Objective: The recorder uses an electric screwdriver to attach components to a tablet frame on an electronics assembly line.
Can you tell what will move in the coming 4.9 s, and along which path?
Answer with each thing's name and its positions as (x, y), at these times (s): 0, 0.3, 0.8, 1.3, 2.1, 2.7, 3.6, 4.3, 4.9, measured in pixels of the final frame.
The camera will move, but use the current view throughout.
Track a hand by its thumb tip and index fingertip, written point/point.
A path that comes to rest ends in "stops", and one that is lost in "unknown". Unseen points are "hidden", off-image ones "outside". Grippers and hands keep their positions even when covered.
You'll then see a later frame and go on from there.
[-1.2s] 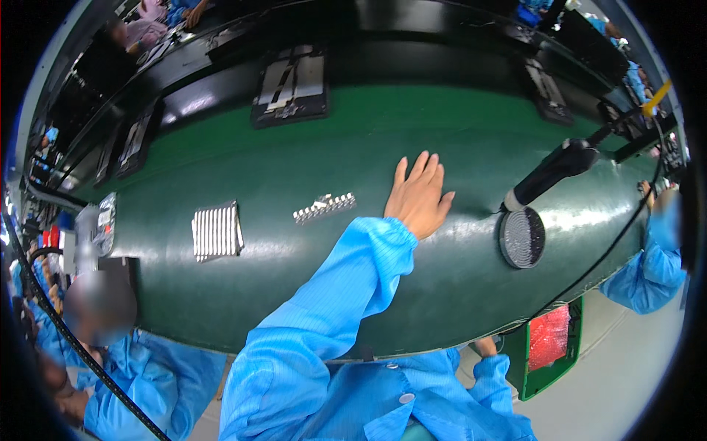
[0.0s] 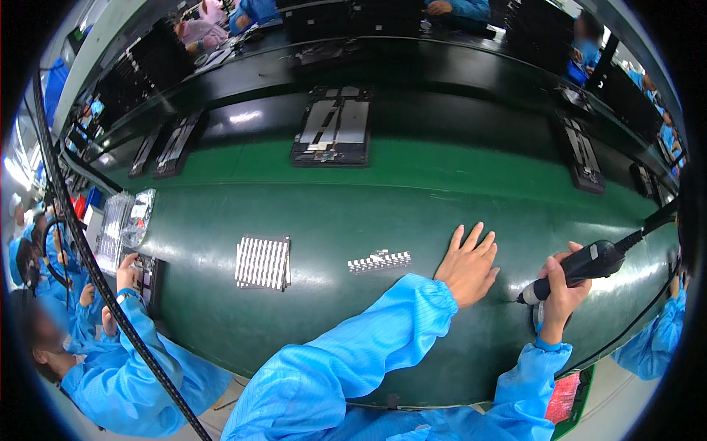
black electric screwdriver: (577, 268) (562, 259) (537, 287) (551, 289) (544, 275) (580, 277) (585, 285) (617, 285) (613, 278)
black tablet frame with silver panel: (581, 154) (581, 154) (581, 154) (577, 156) (523, 214) (492, 296) (490, 296) (493, 297) (498, 296)
left hand: (496, 271)/(493, 245) (484, 271)/(483, 243) (482, 247)/(488, 220) (554, 174)/(566, 159) (455, 267)/(482, 242) (455, 308)/(459, 269) (452, 291)/(473, 247) (451, 285)/(471, 248) (476, 289)/(483, 280)
right hand: (554, 259)/(574, 243) (533, 265)/(549, 235) (520, 314)/(539, 276) (527, 301)/(540, 273) (534, 298)/(546, 271) (553, 277)/(567, 261) (564, 280)/(580, 253) (601, 271)/(609, 269) (593, 263)/(603, 260)

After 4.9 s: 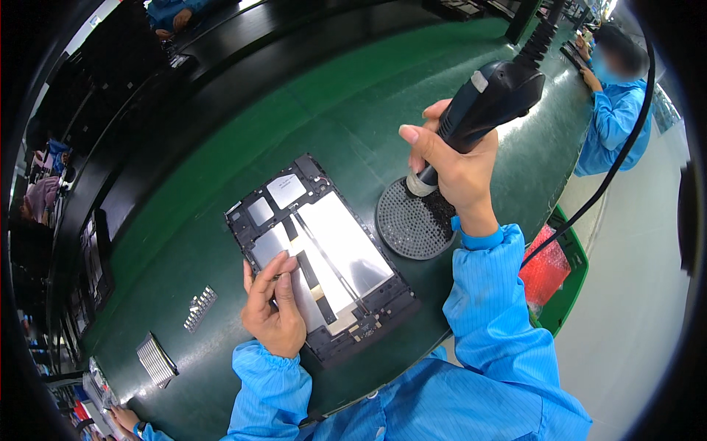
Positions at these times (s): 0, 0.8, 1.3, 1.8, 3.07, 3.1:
black electric screwdriver: (473, 119) (467, 114) (491, 136) (249, 213) (217, 203) (217, 203)
left hand: (281, 275)/(283, 260) (308, 283)/(302, 281) (247, 282)/(246, 277) (270, 257)/(268, 255) stops
right hand: (406, 131)/(424, 113) (401, 129)/(419, 112) (442, 124)/(459, 95) (207, 245)/(204, 196) (193, 245)/(184, 211) unknown

